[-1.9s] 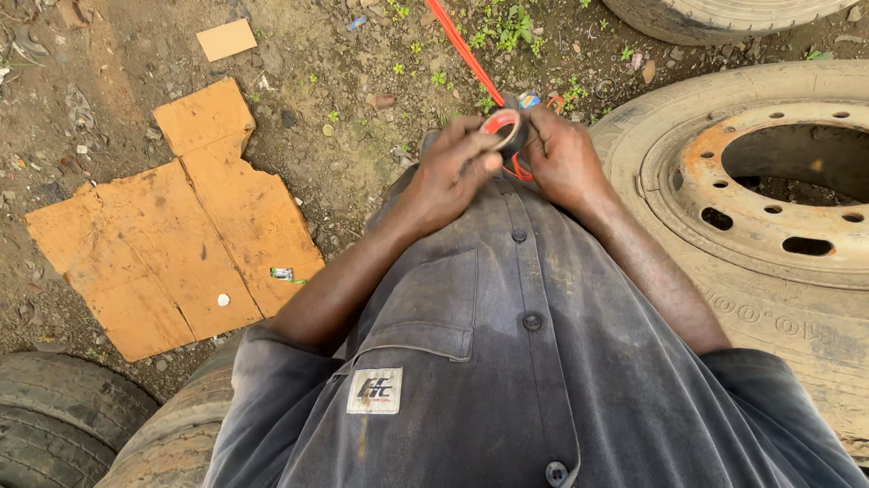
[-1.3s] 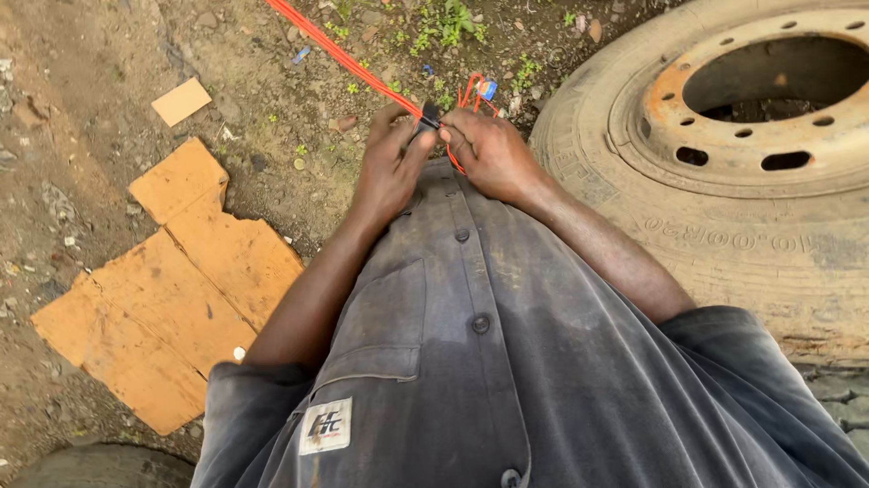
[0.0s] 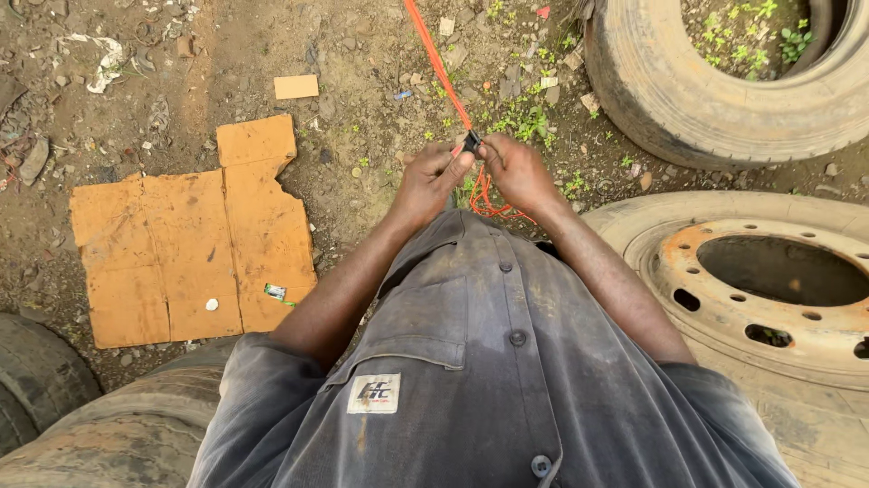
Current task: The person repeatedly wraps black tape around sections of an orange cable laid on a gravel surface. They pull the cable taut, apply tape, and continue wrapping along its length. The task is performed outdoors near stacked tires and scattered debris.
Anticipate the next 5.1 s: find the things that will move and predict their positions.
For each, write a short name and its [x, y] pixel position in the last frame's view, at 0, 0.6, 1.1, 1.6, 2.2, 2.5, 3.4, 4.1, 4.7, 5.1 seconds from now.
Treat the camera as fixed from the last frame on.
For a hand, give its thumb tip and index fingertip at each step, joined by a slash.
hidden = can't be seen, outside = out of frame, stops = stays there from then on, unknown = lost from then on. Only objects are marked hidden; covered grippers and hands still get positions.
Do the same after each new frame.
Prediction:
roll of black tape: [470, 141] [485, 139] hidden hidden [498, 227] [501, 244] hidden outside outside [568, 270]
orange cable bundle: [455, 103] [454, 93] [451, 89] [491, 101] [571, 195] [577, 219] [574, 229] [579, 228] stops
left hand: [469, 150]/[467, 163] [473, 138]/[471, 147] [471, 131]/[458, 152] [462, 216]/[465, 226] [496, 192]/[511, 210] [499, 218]/[515, 224] outside outside outside/[605, 486] [572, 334]/[585, 254]
right hand: [484, 148]/[485, 147] [482, 151]/[484, 151] [481, 149]/[482, 145] [504, 140]/[503, 149] [587, 246]/[579, 251] [588, 266]/[581, 269] [589, 260]/[579, 269] [596, 261]/[584, 263] [599, 259]/[592, 268] [605, 260]/[607, 260]

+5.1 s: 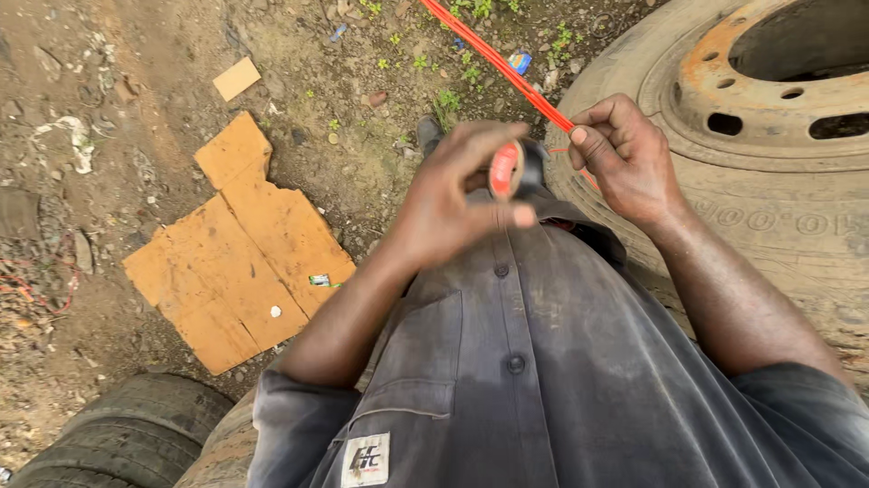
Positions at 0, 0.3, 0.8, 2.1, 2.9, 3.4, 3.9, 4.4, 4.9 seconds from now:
roll of black tape: [513, 168] [554, 119] [542, 148] [547, 143] [555, 127] [567, 106] [565, 106] [506, 140] [492, 169]
orange cable bundle: [532, 95] [534, 105] [582, 81] [541, 102] [545, 94] [534, 99] [493, 87] [429, 109] [449, 167]
left hand: [543, 241]/[529, 138] [556, 162]/[554, 123] [544, 176]/[528, 164] [544, 169]/[532, 167] [552, 145]/[555, 131] [561, 128]/[555, 130] [552, 114]/[543, 123] [494, 146]/[487, 136] [472, 190]/[467, 186]
right hand: [577, 127]/[581, 124] [573, 125]/[578, 104] [610, 85]/[617, 84] [570, 136]/[581, 127] [571, 128]/[573, 136] [569, 131]/[573, 142] [550, 147]/[552, 147] [498, 178]/[504, 176] [481, 201]/[485, 206]

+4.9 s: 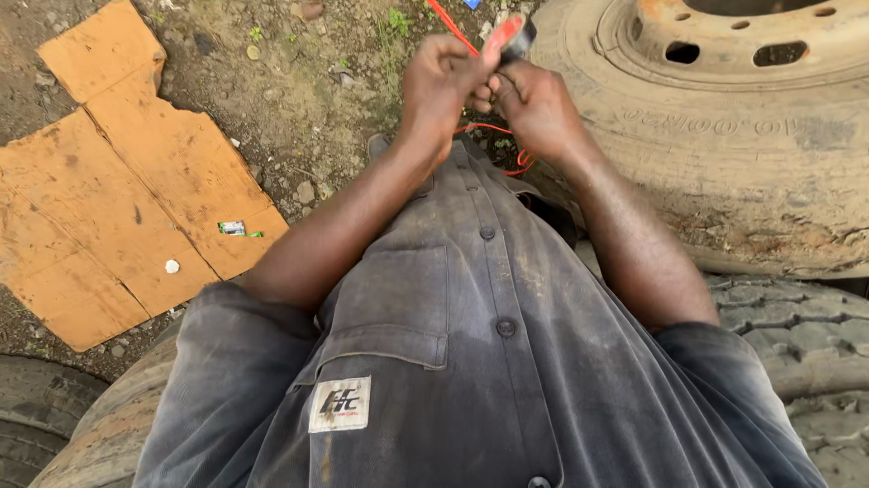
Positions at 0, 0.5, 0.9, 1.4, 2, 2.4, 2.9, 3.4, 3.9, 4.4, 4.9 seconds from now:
roll of black tape: [511, 38] [507, 55] [460, 103] [479, 58] [439, 68] [421, 97] [388, 99] [405, 149] [358, 31] outside outside
orange cable bundle: [459, 34] [467, 46] [440, 59] [428, 49] [388, 42] [394, 49] [334, 38] [357, 10] [446, 47] [466, 15] outside
left hand: [487, 61]/[474, 64] [489, 84]/[482, 79] [459, 90]/[451, 114] [463, 71]/[459, 59] [420, 93]/[421, 82] [400, 73]/[426, 92] [383, 91]/[391, 81] [413, 129]/[428, 127] [378, 12]/[385, 13] outside outside
right hand: [491, 80]/[492, 89] [496, 89]/[501, 87] [467, 98]/[472, 107] [465, 105]/[469, 104] [445, 97]/[444, 92] [432, 84]/[433, 108] [377, 77]/[380, 72] [382, 55]/[386, 68] [490, 79]/[482, 104] [596, 119]/[582, 114] outside

